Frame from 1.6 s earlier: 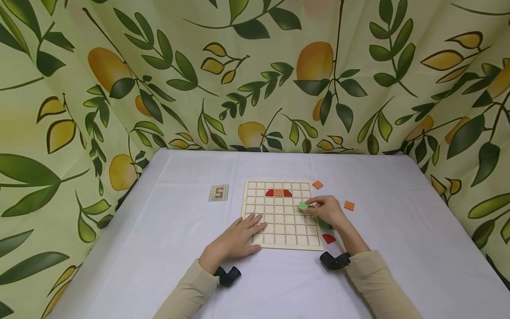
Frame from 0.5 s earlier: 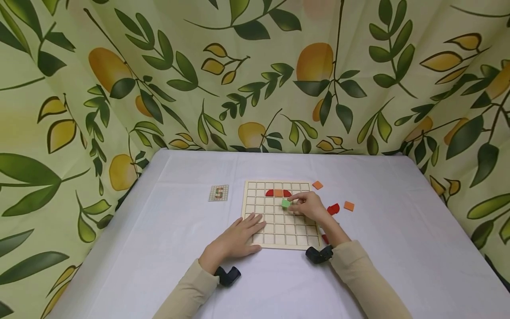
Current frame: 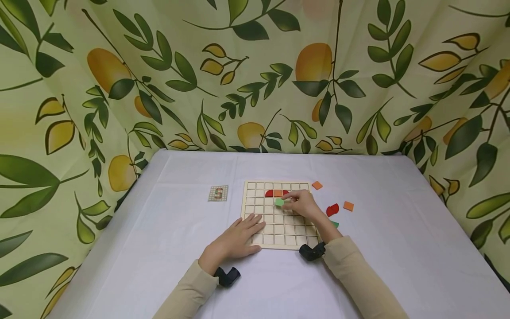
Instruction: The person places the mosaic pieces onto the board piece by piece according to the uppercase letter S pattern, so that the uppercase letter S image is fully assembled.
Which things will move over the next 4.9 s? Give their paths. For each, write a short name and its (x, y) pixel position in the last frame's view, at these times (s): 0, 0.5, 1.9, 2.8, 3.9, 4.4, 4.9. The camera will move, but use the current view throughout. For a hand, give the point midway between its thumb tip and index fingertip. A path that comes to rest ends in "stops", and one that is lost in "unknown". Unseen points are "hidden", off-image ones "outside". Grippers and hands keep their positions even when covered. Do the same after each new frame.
light green square tile: (279, 203) (276, 202) (269, 201) stops
right hand: (284, 204) (280, 204) (274, 202) (273, 202) (278, 205) (284, 209) (291, 211)

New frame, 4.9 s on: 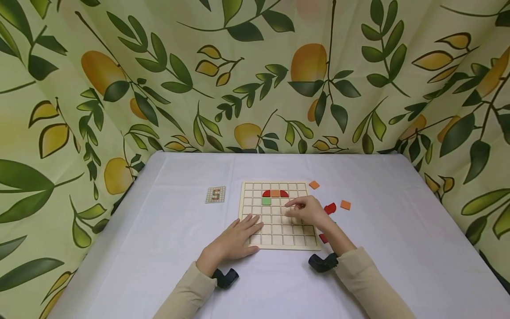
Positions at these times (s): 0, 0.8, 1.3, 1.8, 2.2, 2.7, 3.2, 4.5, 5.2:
dark green quarter-circle tile: (331, 224) (331, 224) (331, 224) (331, 224) (331, 224) (331, 224) (331, 225) (331, 224) (321, 222)
right hand: (288, 211) (302, 218) (312, 219) (321, 221) (326, 224) (331, 227) (335, 230) (338, 227) (326, 226)

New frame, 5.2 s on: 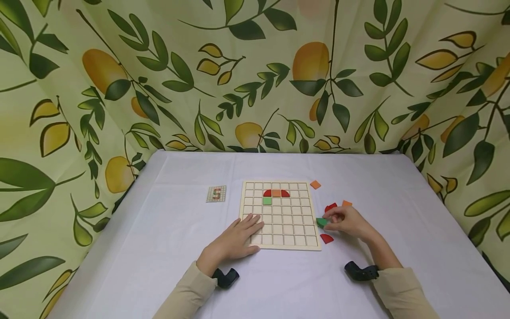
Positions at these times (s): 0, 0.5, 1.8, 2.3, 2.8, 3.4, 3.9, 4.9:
dark green quarter-circle tile: (322, 222) (314, 218) (292, 213) (287, 213) (280, 212) (274, 212) (271, 210) (268, 209)
right hand: (327, 226) (319, 223) (298, 216) (292, 216) (285, 216) (278, 215) (275, 213) (271, 211)

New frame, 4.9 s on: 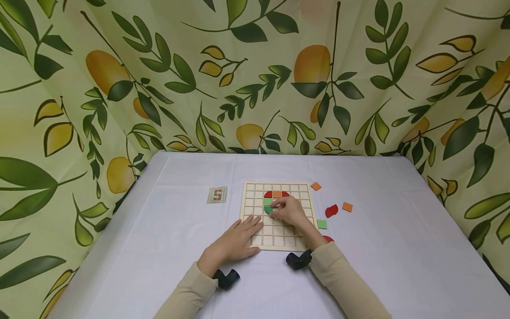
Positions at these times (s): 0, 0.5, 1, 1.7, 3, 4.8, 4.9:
right hand: (272, 212) (272, 212) (272, 212) (273, 212) (294, 209) (339, 209) (341, 209)

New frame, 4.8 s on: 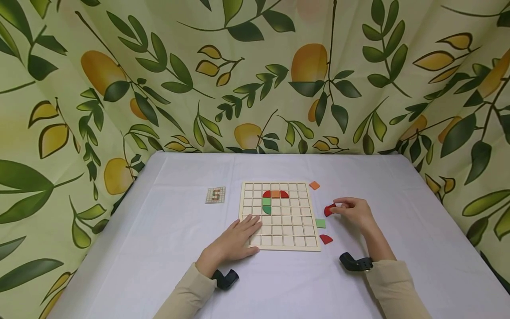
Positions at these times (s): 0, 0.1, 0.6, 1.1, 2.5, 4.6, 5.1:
orange square tile: (346, 206) (346, 206) (346, 206) (346, 205) (345, 206) (323, 205) (314, 204)
right hand: (337, 208) (339, 208) (348, 208) (353, 208) (356, 210) (331, 207) (322, 206)

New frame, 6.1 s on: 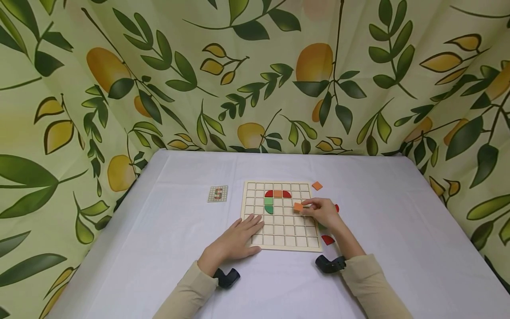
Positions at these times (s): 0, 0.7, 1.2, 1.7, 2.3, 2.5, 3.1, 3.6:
orange square tile: (298, 207) (288, 208) (284, 209) (280, 210) stops
right hand: (305, 209) (294, 210) (290, 211) (287, 211) stops

